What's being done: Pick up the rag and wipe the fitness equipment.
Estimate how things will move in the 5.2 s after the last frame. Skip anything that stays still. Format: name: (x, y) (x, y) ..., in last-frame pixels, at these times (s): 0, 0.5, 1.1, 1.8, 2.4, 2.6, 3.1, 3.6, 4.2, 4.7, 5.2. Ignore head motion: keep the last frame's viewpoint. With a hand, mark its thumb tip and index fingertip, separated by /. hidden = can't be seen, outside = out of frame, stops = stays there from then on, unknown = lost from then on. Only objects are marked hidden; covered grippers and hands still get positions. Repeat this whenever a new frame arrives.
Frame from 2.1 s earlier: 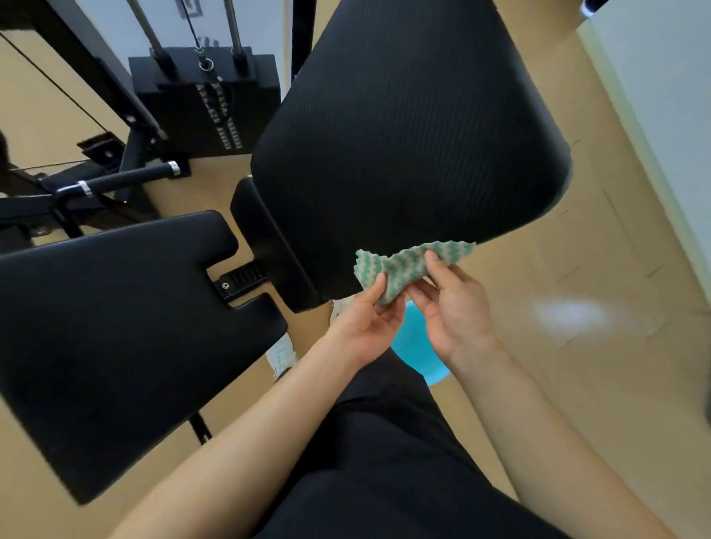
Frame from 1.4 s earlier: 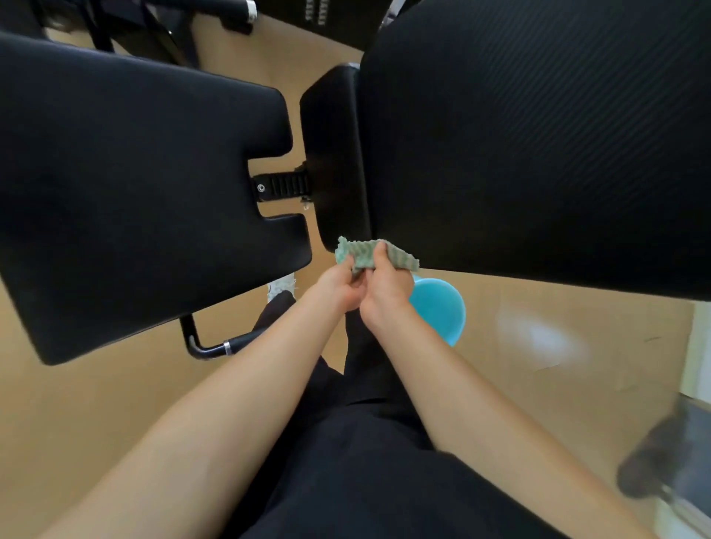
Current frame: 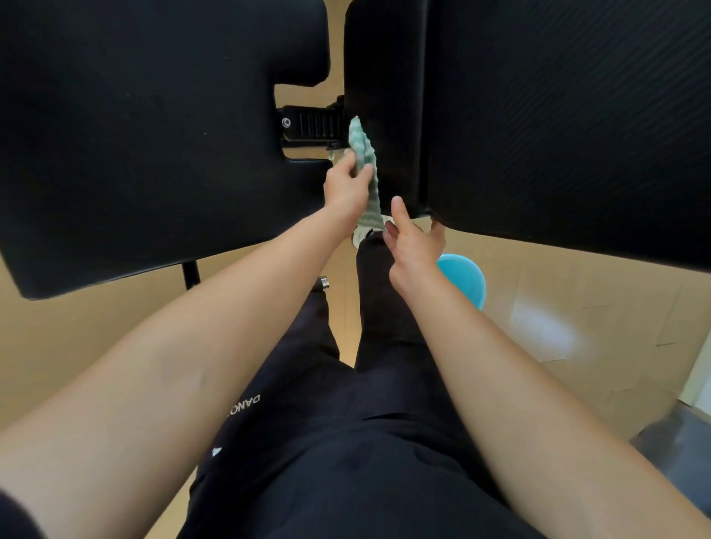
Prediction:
green striped rag: (364, 165) (375, 112) (385, 82) (326, 211) (248, 208) (231, 203) (176, 164) (150, 137) (236, 36) (215, 69) (165, 26)
left hand: (369, 168)/(375, 159) (387, 119)/(379, 95) (395, 105)/(378, 75) (317, 222)/(318, 205) (248, 233)/(228, 246) (237, 238)/(213, 236) (157, 204)/(139, 213) (147, 219)/(62, 181) (200, 202)/(93, 148) (203, 198)/(92, 145) (204, 198)/(92, 147)
right hand: (393, 200)/(423, 211) (394, 211)/(421, 215) (401, 213)/(415, 217) (336, 204)/(339, 192) (272, 168)/(272, 177) (253, 143)/(252, 153) (181, 76)/(177, 83) (159, 190)/(100, 148) (203, 73)/(212, 8) (212, 127)/(191, 62) (137, 97)/(107, 21)

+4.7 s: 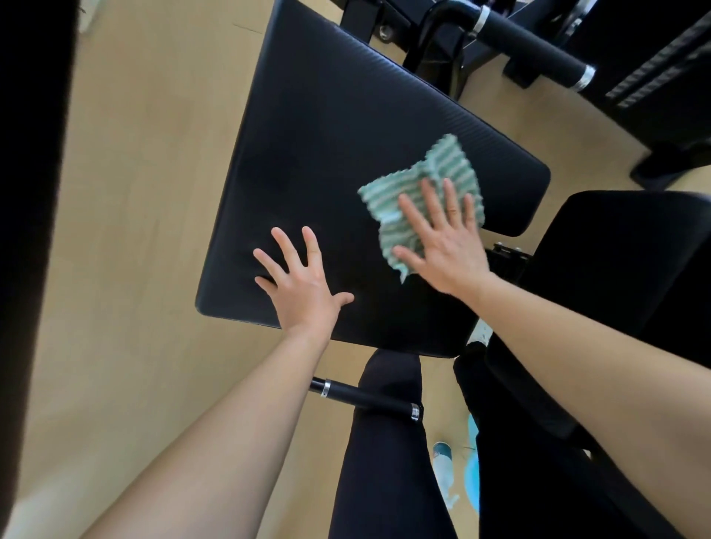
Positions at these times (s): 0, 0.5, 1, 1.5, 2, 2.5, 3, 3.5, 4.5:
green striped rag: (424, 204) (405, 166) (485, 170) (497, 180) (429, 145) (499, 175) (447, 152) (439, 177) (442, 164)
left hand: (355, 294)/(303, 228) (356, 295)/(302, 229) (363, 290)/(308, 226) (412, 251)/(372, 140) (417, 247)/(369, 139) (418, 251)/(372, 141) (418, 251)/(370, 142) (416, 245)/(370, 143) (413, 197)/(419, 137)
right hand: (395, 245)/(407, 193) (354, 207)/(365, 152) (449, 197)/(464, 156) (475, 171)/(508, 140) (389, 158)/(393, 106) (476, 151)/(513, 127) (411, 182)/(415, 127) (389, 207)/(411, 159) (451, 189)/(475, 133)

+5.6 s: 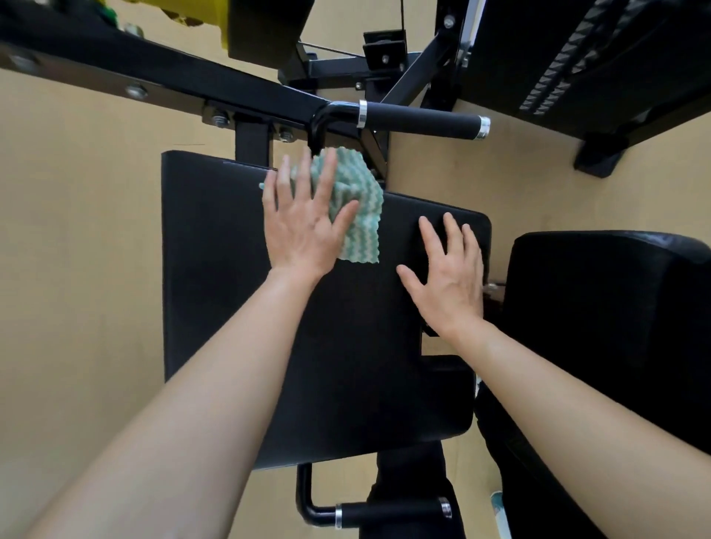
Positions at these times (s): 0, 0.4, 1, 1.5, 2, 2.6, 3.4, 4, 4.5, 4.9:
green striped rag: (336, 202) (297, 259) (333, 316) (314, 220) (343, 350) (434, 391) (319, 395) (339, 396) (261, 398) (210, 302)
left hand: (354, 200)/(326, 152) (325, 282)/(294, 242) (330, 353)/(316, 313) (307, 238)/(279, 197) (341, 399)/(309, 365) (426, 434)/(436, 393) (310, 459)/(278, 425) (345, 446)/(302, 419) (325, 413)/(282, 388) (259, 305)/(219, 278)
right hand: (401, 265)/(427, 217) (365, 288)/(386, 224) (352, 361)/(345, 336) (322, 253)/(328, 199) (358, 414)/(359, 364) (431, 432)/(462, 389) (327, 446)/(299, 398) (366, 444)/(353, 394) (319, 362)/(311, 321) (327, 359)/(322, 313)

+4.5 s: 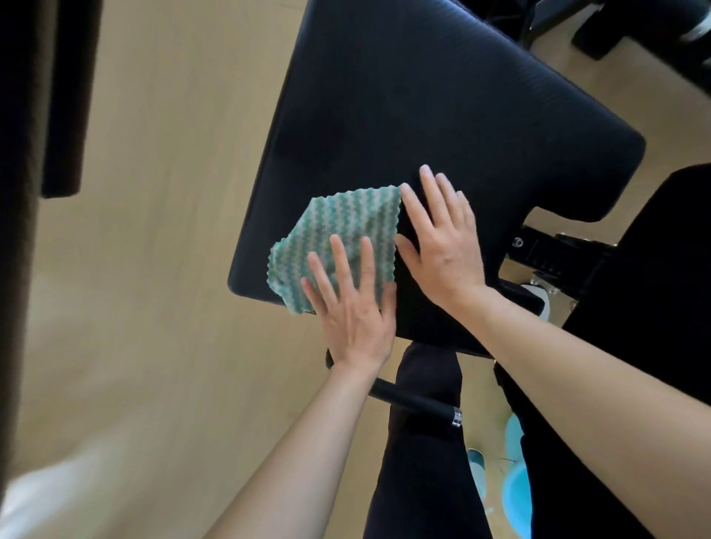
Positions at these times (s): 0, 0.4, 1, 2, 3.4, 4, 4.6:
green striped rag: (337, 244) (324, 127) (304, 224) (285, 155) outside (446, 18) (526, 67)
left hand: (390, 282)/(359, 242) (369, 148)/(340, 106) (364, 247)/(326, 210) (285, 212)/(252, 188) outside (469, 27)/(445, 0) (473, 98)/(469, 27)
right hand: (404, 231)/(414, 184) (410, 233)/(425, 183) (410, 236)/(426, 182) (300, 203)/(279, 156) (510, 109)/(560, 82) (509, 112)/(559, 82) (522, 108)/(600, 23)

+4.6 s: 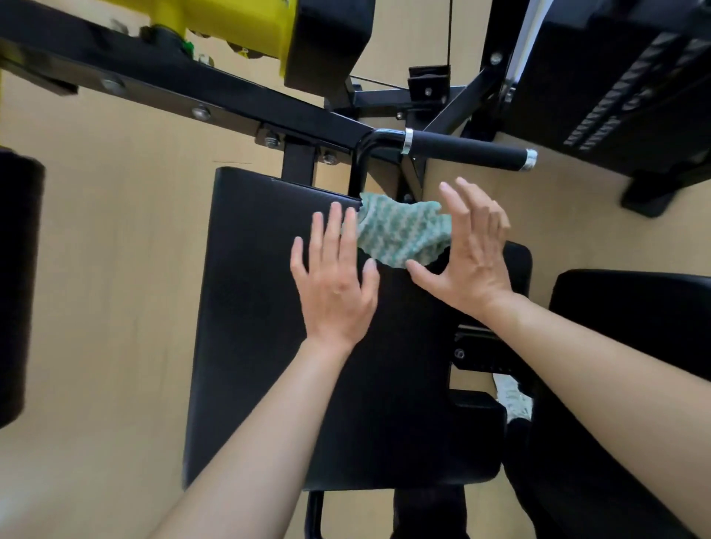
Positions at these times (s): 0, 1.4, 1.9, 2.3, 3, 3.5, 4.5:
green striped rag: (400, 230) (451, 380) (486, 465) (407, 462) (355, 486) (362, 475) (218, 478)
left hand: (367, 260)/(343, 213) (360, 284)/(321, 246) (404, 456)/(406, 408) (389, 510)/(386, 499) (357, 500)/(355, 491) (349, 478)/(375, 467) (203, 458)/(224, 460)
right hand: (410, 258)/(445, 188) (454, 426)/(455, 397) (467, 476)/(480, 490) (404, 477)/(401, 478) (378, 485)/(373, 474) (422, 483)/(415, 425) (363, 475)/(339, 425)

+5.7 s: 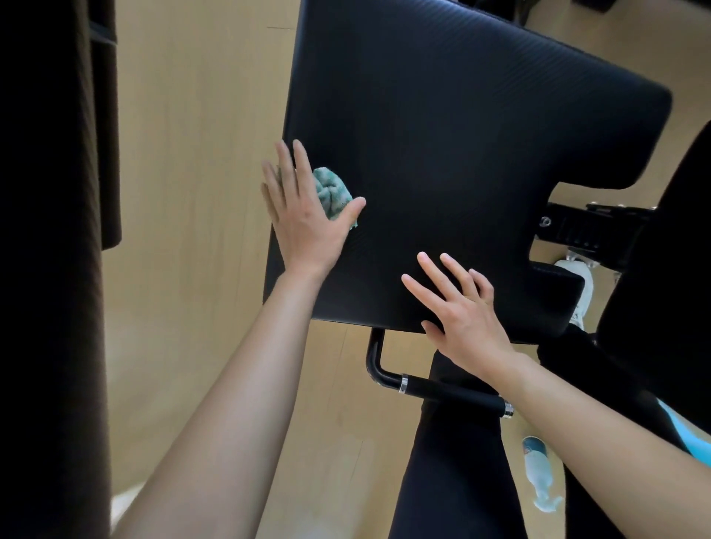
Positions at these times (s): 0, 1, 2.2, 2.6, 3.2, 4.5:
green striped rag: (328, 196) (371, 119) (519, 132) (435, 235) (390, 203) outside
left hand: (358, 196)/(291, 147) (415, 155)/(390, 105) (398, 269)/(365, 220) (398, 269)/(365, 219) (398, 271)/(365, 224) outside
right hand: (431, 322)/(413, 273) (459, 295)/(449, 242) (519, 172)/(515, 142) (451, 250)/(440, 238) (416, 224)/(397, 213) outside

